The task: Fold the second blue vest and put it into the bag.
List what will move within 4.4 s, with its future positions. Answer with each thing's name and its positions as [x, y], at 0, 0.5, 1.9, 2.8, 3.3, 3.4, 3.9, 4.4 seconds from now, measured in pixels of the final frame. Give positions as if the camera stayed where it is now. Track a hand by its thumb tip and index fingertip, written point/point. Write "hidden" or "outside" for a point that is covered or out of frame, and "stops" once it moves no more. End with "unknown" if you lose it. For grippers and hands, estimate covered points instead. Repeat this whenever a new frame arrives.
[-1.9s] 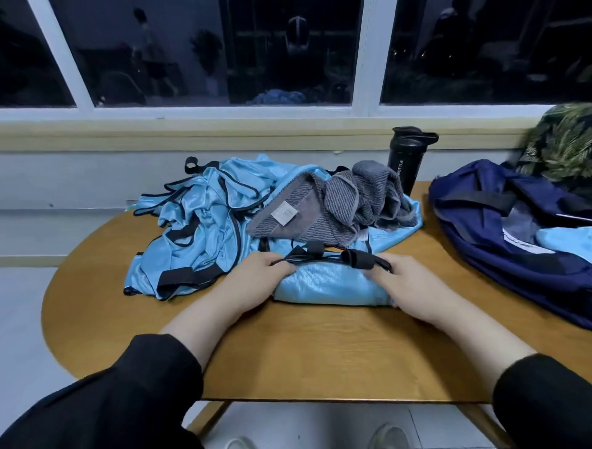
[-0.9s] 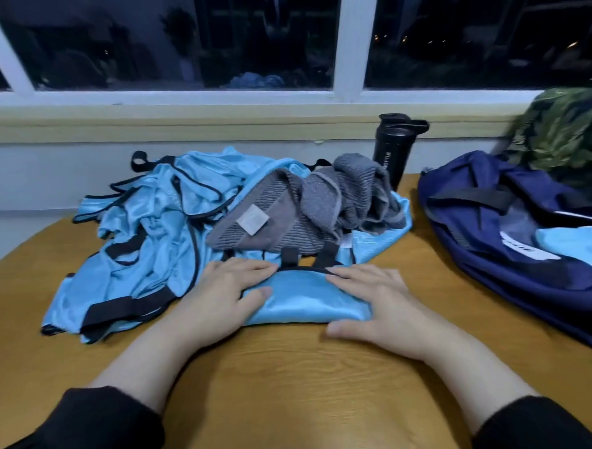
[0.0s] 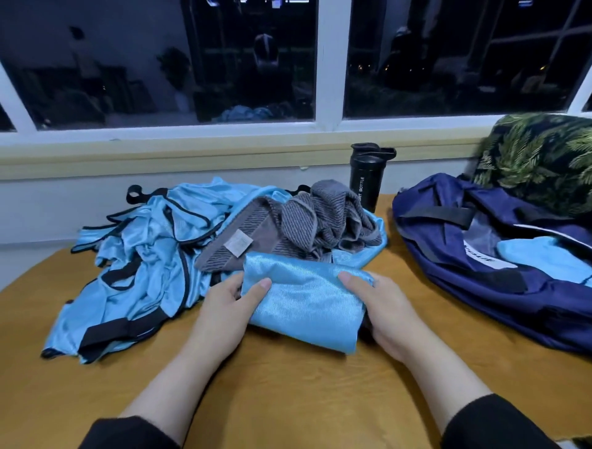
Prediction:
light blue vest with black trim: [303, 301] [306, 281] [579, 222] [531, 228] [500, 243] [501, 239] [511, 258] [525, 251]
navy purple duffel bag: [500, 259] [500, 259] [525, 277] [531, 271] [525, 265] [524, 264] [511, 274] [518, 272]
left hand: [270, 281]/[276, 282] [281, 288]/[270, 259] [513, 270]/[506, 267] [481, 247]/[483, 252] [475, 242]/[482, 243] [473, 240]/[481, 241] [481, 250]/[488, 249] [489, 253]/[498, 228]
right hand: [339, 275]/[326, 277] [338, 284]/[328, 267] [560, 218]/[549, 216] [521, 227]/[508, 227] [486, 255]/[480, 251] [480, 247]/[471, 243] [473, 247]/[487, 215] [502, 223]/[492, 217]

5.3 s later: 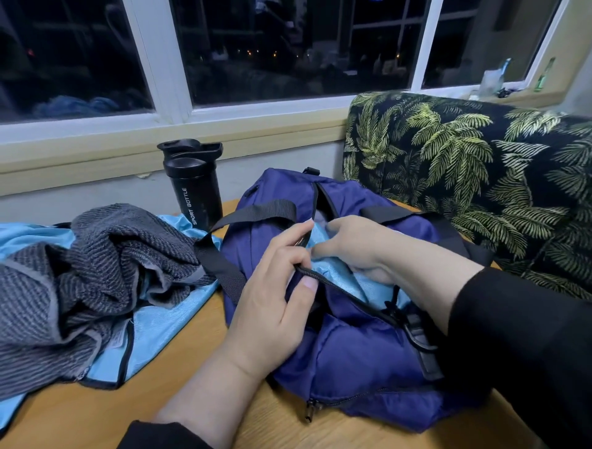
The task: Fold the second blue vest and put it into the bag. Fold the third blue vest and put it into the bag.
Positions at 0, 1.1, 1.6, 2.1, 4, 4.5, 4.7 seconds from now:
navy purple duffel bag: [356, 304] [357, 304] [261, 274] stops
left hand: [308, 272]/[312, 270] [353, 294]/[332, 236] [220, 285]/[228, 241] outside outside outside unknown
right hand: [303, 253]/[317, 248] [344, 241]/[341, 244] [254, 230]/[242, 216] outside outside unknown

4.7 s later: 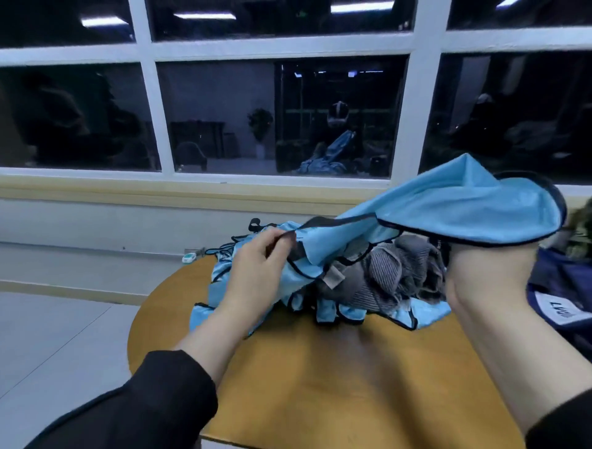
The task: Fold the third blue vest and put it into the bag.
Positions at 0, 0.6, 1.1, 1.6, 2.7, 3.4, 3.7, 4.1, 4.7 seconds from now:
light blue vest with black trim: [379, 222] [331, 265] [392, 230] [336, 188] [379, 154] [450, 164] [383, 181] [358, 194] [404, 203]
left hand: [289, 238]/[297, 248] [372, 144]/[367, 168] [404, 191]/[393, 171] [315, 93]/[326, 100] [355, 66]/[372, 95] [311, 179]/[316, 188] [275, 73]/[295, 82] [287, 88]/[305, 83] [400, 216]/[397, 224]

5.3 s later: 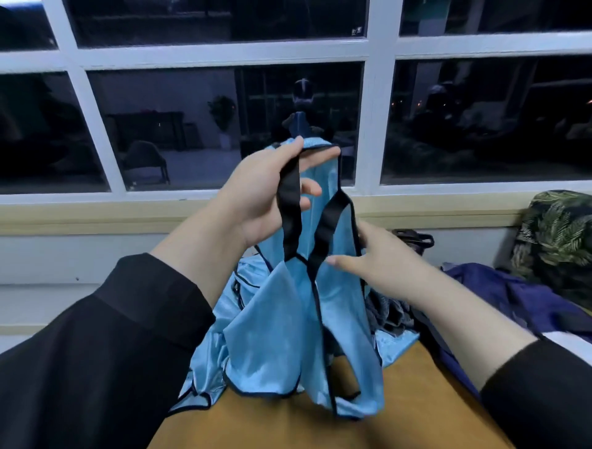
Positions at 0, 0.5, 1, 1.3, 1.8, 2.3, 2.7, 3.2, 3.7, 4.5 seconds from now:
light blue vest with black trim: [305, 292] [305, 259] [301, 258] [309, 275] [321, 268] [312, 322] [292, 319] [318, 321] [319, 307] [338, 270]
left hand: [301, 142]/[320, 151] [272, 114]/[255, 133] [242, 114]/[254, 123] [274, 137]/[259, 173] [349, 258]/[331, 260] [305, 220]/[316, 227] [297, 207]/[301, 217] [326, 351]/[292, 379] [368, 393]/[343, 372] [263, 306]/[274, 300]
right hand: [324, 257]/[325, 240] [414, 140]/[393, 150] [372, 134]/[364, 113] [351, 131]/[325, 107] [346, 115]/[330, 67] [317, 210]/[348, 218] [315, 248]/[310, 261] [354, 179]/[342, 190] [350, 205]/[355, 163] [421, 164]/[443, 100]

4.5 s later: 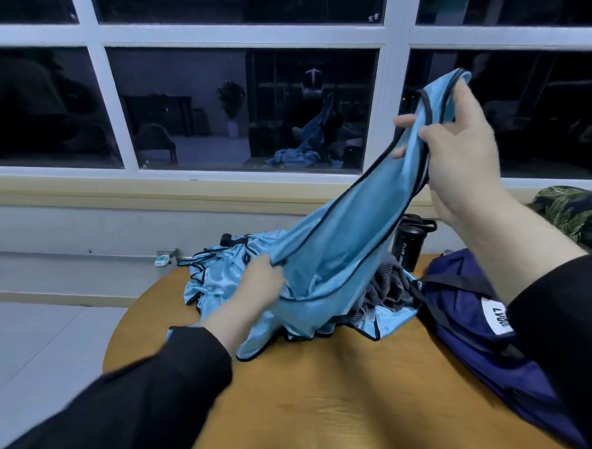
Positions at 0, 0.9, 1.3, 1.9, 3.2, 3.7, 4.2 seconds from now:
light blue vest with black trim: [347, 236] [304, 240] [318, 236] [321, 291] hidden hidden [306, 286]
right hand: [430, 137]/[455, 78] [502, 11]/outside [512, 4]/outside [487, 43]/[452, 54] unknown

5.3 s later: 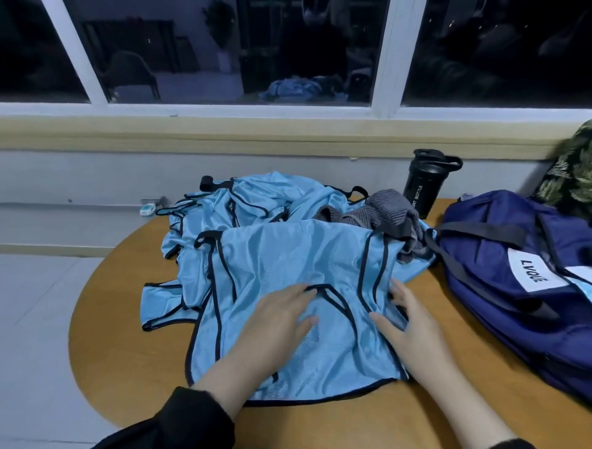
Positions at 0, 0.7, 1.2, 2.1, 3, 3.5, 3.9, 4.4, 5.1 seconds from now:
light blue vest with black trim: [301, 305] [295, 308] [301, 300] [316, 308] [302, 329] [308, 332] [321, 338] [317, 332] [306, 342]
left hand: [318, 311]/[317, 282] [377, 283]/[369, 284] [343, 265]/[348, 271] [388, 291]/[395, 278] [365, 320]/[365, 292] [308, 303]/[313, 287] [237, 279]/[232, 284] [221, 297]/[210, 290] [217, 423]/[231, 375]
right hand: [369, 313]/[381, 282] [385, 273]/[380, 259] [380, 278]/[382, 271] [435, 255]/[431, 242] [381, 323]/[395, 337] [353, 343]/[345, 302] [303, 305]/[301, 298] [265, 332]/[267, 302] [384, 425]/[387, 396]

